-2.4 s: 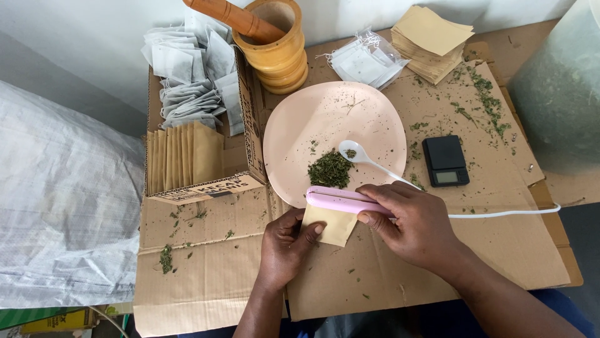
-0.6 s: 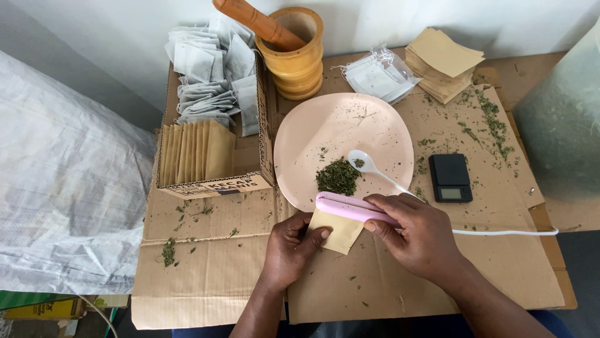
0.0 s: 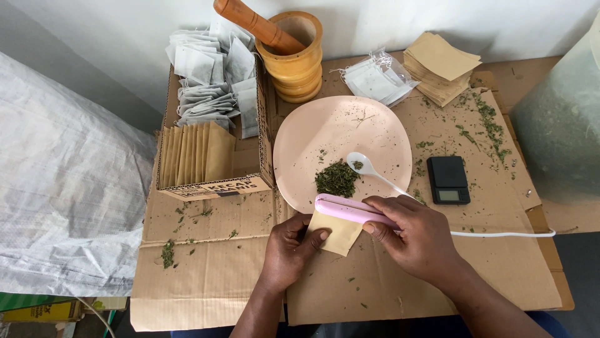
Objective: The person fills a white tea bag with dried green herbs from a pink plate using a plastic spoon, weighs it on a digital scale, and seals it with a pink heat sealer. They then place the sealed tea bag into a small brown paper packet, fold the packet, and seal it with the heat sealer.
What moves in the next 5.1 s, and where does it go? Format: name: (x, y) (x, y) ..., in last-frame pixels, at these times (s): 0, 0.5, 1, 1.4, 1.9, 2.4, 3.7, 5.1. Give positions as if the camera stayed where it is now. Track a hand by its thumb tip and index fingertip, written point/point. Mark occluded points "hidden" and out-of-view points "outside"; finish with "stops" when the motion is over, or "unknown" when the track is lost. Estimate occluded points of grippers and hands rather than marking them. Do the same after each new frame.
pink heat sealer: (367, 215) (367, 215) (367, 215) (367, 215) (368, 215) (368, 215) (367, 214) (476, 142)
small brown paper packet: (334, 232) (334, 232) (334, 232) (334, 232) (335, 232) (334, 232) (334, 231) (325, 218)
left hand: (327, 234)/(326, 223) (327, 235)/(326, 223) (328, 234)/(326, 224) (327, 234)/(326, 224) (327, 234)/(326, 223) (327, 235)/(326, 223) (327, 234)/(326, 223) (316, 228)/(316, 218)
right hand: (367, 227)/(369, 201) (367, 227)/(370, 201) (368, 227)/(370, 201) (368, 227)/(370, 202) (367, 227)/(370, 201) (367, 227)/(369, 202) (369, 227)/(370, 201) (482, 153)/(499, 132)

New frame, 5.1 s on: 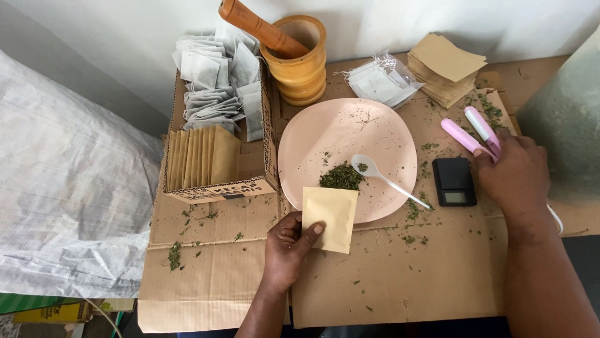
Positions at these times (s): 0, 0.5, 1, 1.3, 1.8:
pink heat sealer: (479, 144) (494, 153) stops
small brown paper packet: (328, 219) (321, 210) (331, 207) (342, 208) (319, 165)
left hand: (320, 229)/(319, 219) (314, 222)/(312, 215) (318, 194)/(309, 183) (339, 181)/(343, 161) (289, 148)/(294, 132)
right hand: (486, 154)/(502, 133) (350, 227)/(347, 201) (359, 223)/(352, 206) (365, 219)/(356, 201) (371, 212)/(366, 180)

